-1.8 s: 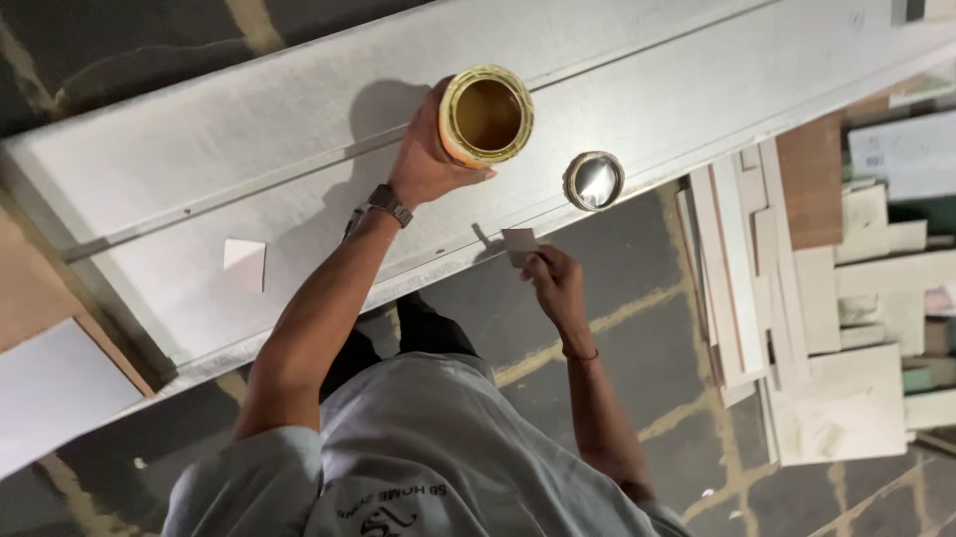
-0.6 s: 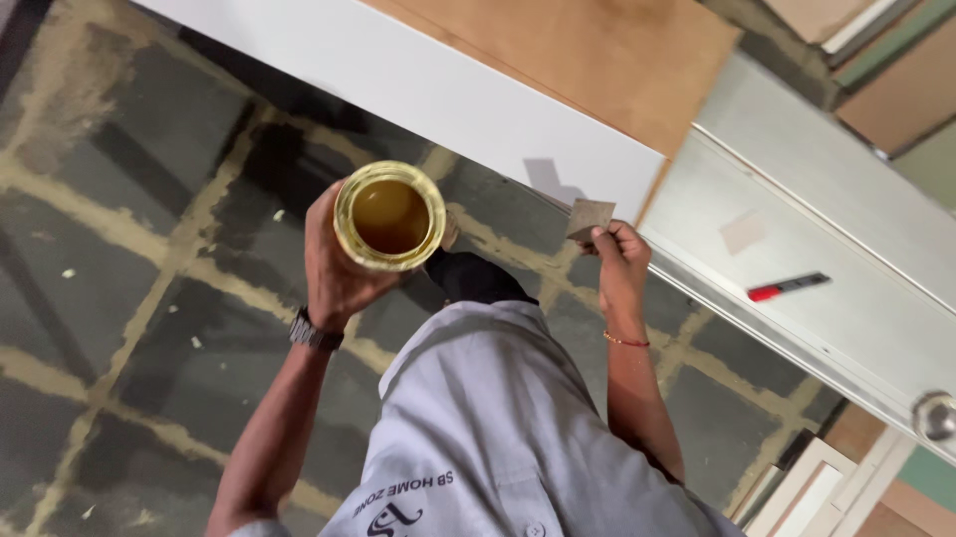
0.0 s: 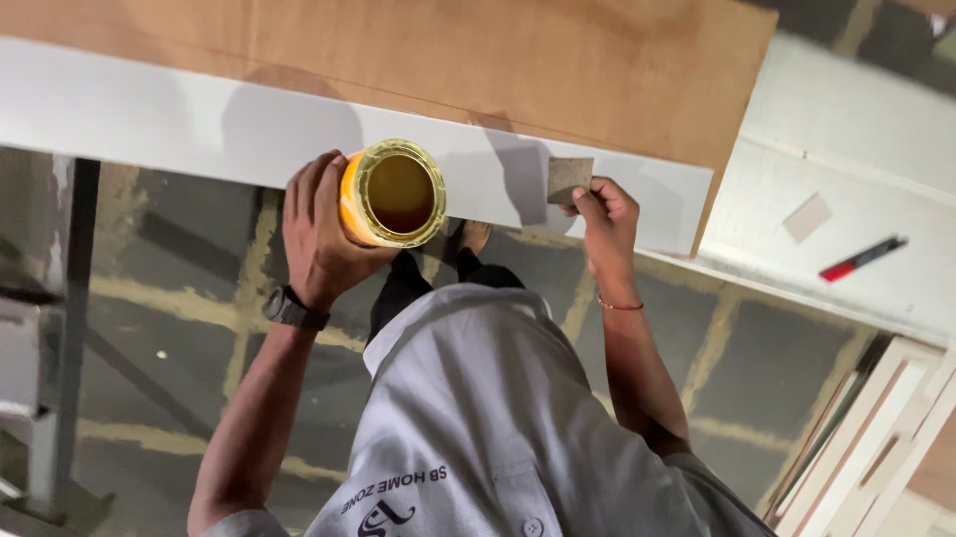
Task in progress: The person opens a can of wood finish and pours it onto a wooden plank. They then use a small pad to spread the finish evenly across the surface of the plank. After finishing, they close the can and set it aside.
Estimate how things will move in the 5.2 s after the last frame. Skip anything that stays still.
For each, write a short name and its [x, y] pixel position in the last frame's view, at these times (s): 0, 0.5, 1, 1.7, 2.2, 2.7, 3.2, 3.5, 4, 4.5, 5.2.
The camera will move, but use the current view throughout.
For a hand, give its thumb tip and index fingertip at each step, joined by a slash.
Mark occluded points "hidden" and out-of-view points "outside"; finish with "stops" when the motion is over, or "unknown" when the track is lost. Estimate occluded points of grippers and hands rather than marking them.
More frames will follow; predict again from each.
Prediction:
orange tin can: [388, 195] [370, 175] [370, 174] [352, 172] [294, 167] [255, 155] [250, 134] [243, 129] [277, 141] [292, 144] [279, 115]
small square spreader card: [569, 179] [555, 199] [551, 194] [540, 185] [438, 158] [298, 128] [323, 159] [427, 182] [324, 99] [353, 130] [460, 196]
left hand: [402, 230]/[342, 158] [373, 204]/[333, 126] [365, 204]/[335, 125] [349, 203]/[315, 123] [298, 203]/[247, 120] [274, 196]/[197, 108] [276, 177]/[191, 87] [273, 169]/[184, 82] [302, 179]/[219, 89] [314, 180]/[242, 99] [304, 158]/[222, 68]
right hand: [578, 190]/[573, 193] [560, 211]/[554, 209] [556, 208]/[550, 206] [545, 198]/[540, 197] [457, 160]/[452, 151] [330, 135]/[314, 122] [362, 158]/[341, 156] [446, 203]/[437, 187] [347, 115]/[335, 89] [359, 128]/[373, 138] [466, 229]/[466, 210]

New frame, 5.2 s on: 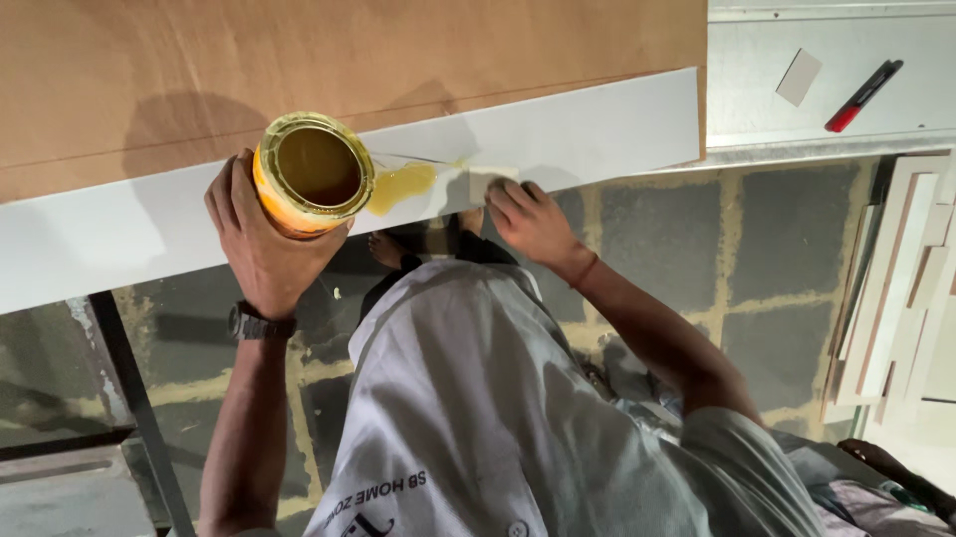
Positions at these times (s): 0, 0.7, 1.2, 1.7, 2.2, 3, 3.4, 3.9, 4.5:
orange tin can: [311, 178] [338, 174] [341, 177] [342, 173] [339, 170] [299, 154] [189, 124] [341, 130] [763, 88]
small square spreader card: [487, 185] [447, 168] [404, 149] [433, 160] [452, 155] [479, 147] [537, 198] [562, 167] [675, 254]
left hand: [344, 208]/[248, 154] [358, 210]/[277, 143] [368, 209]/[287, 147] [368, 203]/[289, 145] [357, 208]/[281, 140] [333, 195]/[249, 136] [266, 187]/[123, 120] [384, 188]/[294, 88] [758, 149]/[763, 55]
right hand: [505, 213]/[497, 196] [435, 120]/[426, 113] [428, 166]/[421, 145] [463, 164]/[455, 155] [476, 139]/[473, 131] [509, 150]/[502, 144] [550, 231]/[545, 215] [575, 192]/[573, 179] [683, 265]/[682, 257]

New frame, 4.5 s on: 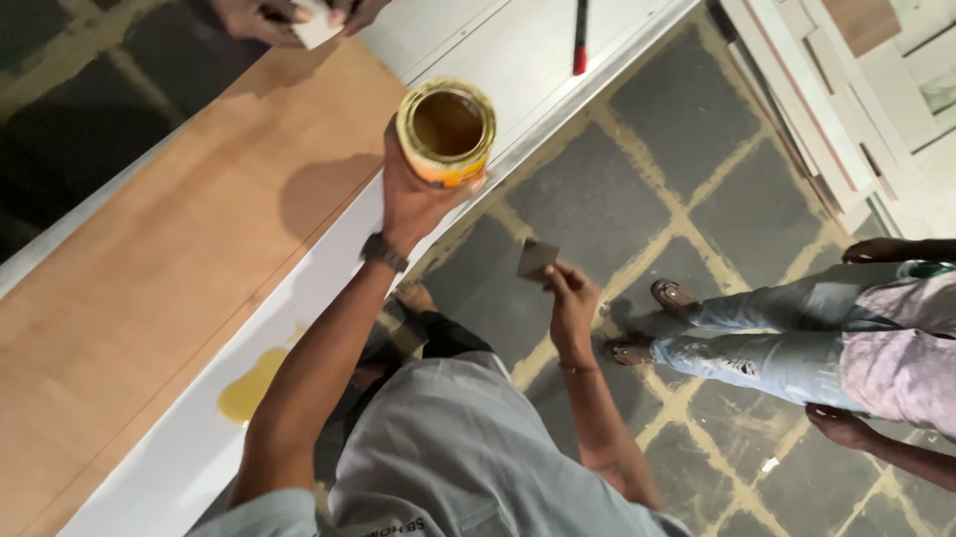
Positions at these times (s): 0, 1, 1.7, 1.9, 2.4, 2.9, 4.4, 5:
orange tin can: [445, 136] [299, 513] outside outside outside outside [218, 399] [204, 408]
small square spreader card: [536, 261] [476, 96] [338, 275] [220, 441] [94, 460] [33, 437] [406, 246] [376, 249]
long white laminate strip: [187, 470] [187, 470] [187, 470] [169, 468] [127, 442] [9, 400] [21, 367] [21, 367]
left hand: [480, 179]/[427, 112] [356, 487]/[277, 513] outside outside outside outside [252, 413]/[147, 412] [241, 420]/[131, 423]
right hand: [547, 266]/[546, 257] [452, 161]/[476, 88] [389, 337]/[341, 283] [308, 446]/[237, 445] [178, 437]/[105, 464] [131, 469]/[25, 452] [418, 257]/[414, 229] [388, 254]/[381, 239]

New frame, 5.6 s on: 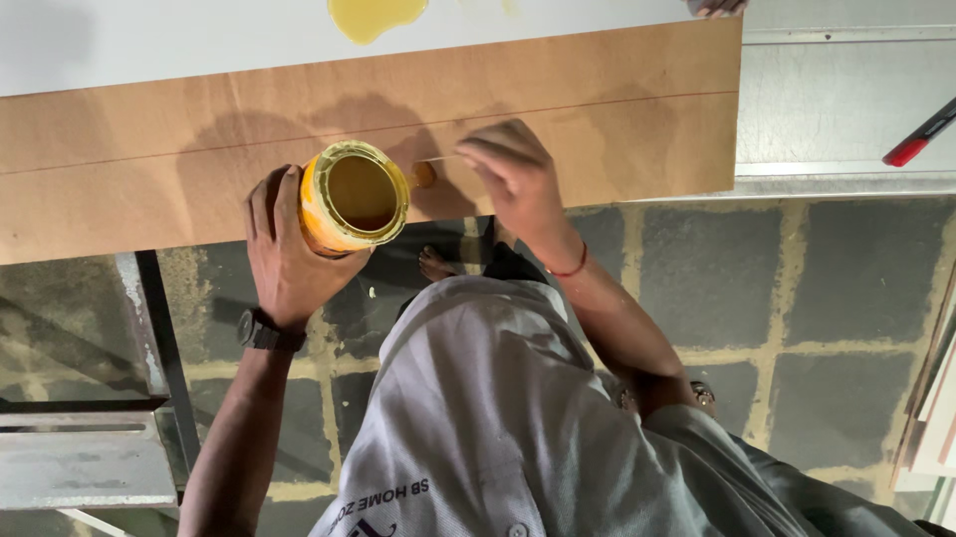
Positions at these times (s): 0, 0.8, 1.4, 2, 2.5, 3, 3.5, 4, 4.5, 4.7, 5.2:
orange tin can: [351, 200] [347, 189] [333, 193] [366, 203] [350, 201] [327, 186] [336, 190] [356, 190] [361, 186] [358, 185] [373, 183]
small square spreader card: [460, 155] [420, 182] [475, 157] [403, 164] [472, 186] [500, 200] [496, 163] [405, 172] [446, 178] [515, 195] [469, 164]
left hand: [368, 232]/[299, 170] [371, 226]/[291, 165] [361, 228]/[274, 168] [385, 234]/[315, 180] [373, 230]/[297, 182] [355, 219]/[269, 165] [360, 227]/[277, 166] [378, 225]/[298, 163] [377, 223]/[308, 159] [374, 220]/[305, 158] [386, 219]/[321, 155]
right hand: [468, 158]/[459, 148] [452, 178]/[436, 175] [495, 163]/[491, 138] [420, 161]/[402, 149] [492, 180]/[481, 165] [506, 243]/[505, 221] [519, 169]/[513, 159] [437, 182]/[426, 170] [465, 171]/[459, 162] [531, 218]/[520, 198] [487, 165]/[483, 142]

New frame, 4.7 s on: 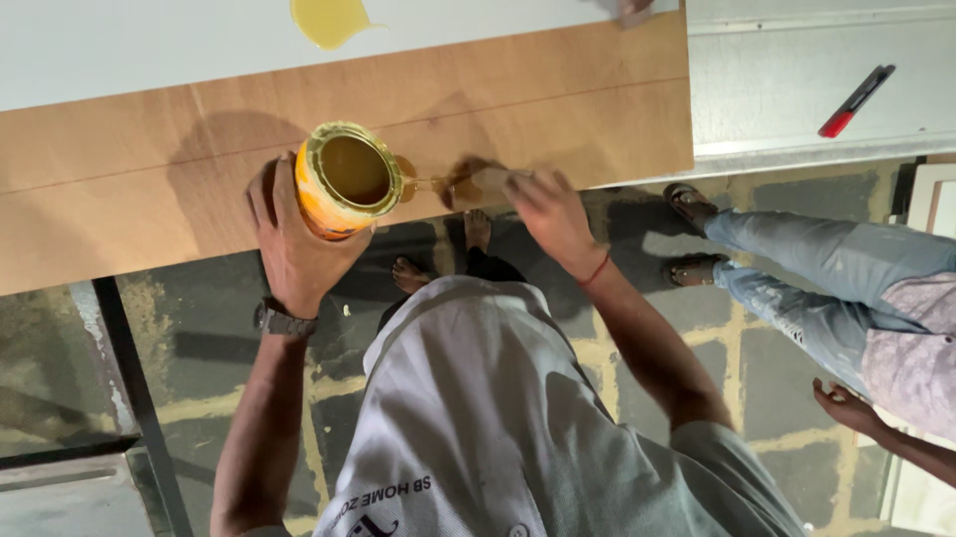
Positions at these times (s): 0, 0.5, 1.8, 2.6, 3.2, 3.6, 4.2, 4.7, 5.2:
orange tin can: [345, 180] [361, 177] [364, 194] [324, 178] [356, 182] [362, 189] [350, 185] [360, 176] [360, 165]
small square spreader card: [497, 183] [457, 150] [513, 153] [508, 161] [359, 218] [427, 171] [541, 171] [524, 152] [438, 167]
left hand: [362, 217]/[290, 153] [374, 214]/[308, 149] [392, 222]/[307, 171] [357, 212]/[258, 159] [383, 215]/[297, 157] [385, 225]/[309, 162] [376, 223]/[290, 160] [380, 214]/[303, 143] [376, 206]/[305, 135]
right hand: [514, 205]/[503, 186] [474, 149]/[469, 127] [526, 174]/[526, 155] [536, 165]/[535, 156] [401, 225]/[381, 211] [463, 205]/[448, 185] [544, 207]/[537, 187] [549, 156]/[545, 152] [458, 156]/[451, 151]

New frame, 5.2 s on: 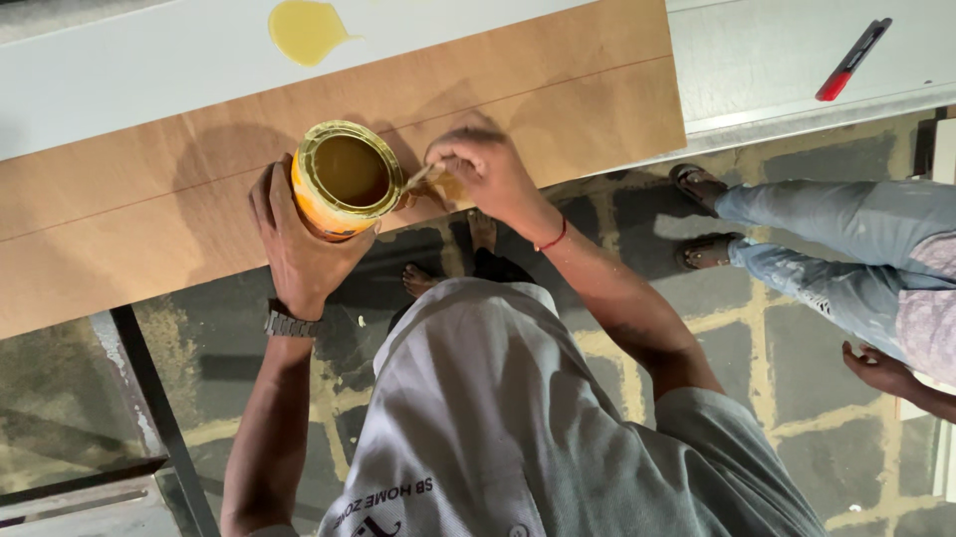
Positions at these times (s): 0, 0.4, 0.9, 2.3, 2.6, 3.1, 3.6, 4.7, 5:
orange tin can: [345, 180] [298, 173] [183, 241] [793, 76] [820, 56] stops
small square spreader card: [423, 175] [544, 115] [580, 171] [765, 259] [742, 287] [737, 179] [508, 176] [128, 254] [354, 176]
left hand: [367, 219]/[287, 157] [337, 212]/[240, 158] [248, 274]/[147, 258] [791, 123]/[779, 30] [814, 105]/[802, 9] [557, 222]/[549, 203] [397, 397]/[385, 397] [162, 459]/[142, 456] [142, 439]/[122, 435]
right hand: [441, 161]/[434, 157] [558, 129]/[561, 118] [594, 204]/[588, 187] [761, 276]/[768, 265] [750, 300]/[750, 290] [758, 191]/[752, 171] [515, 179]/[521, 169] [125, 266]/[114, 253] [358, 175]/[357, 175]

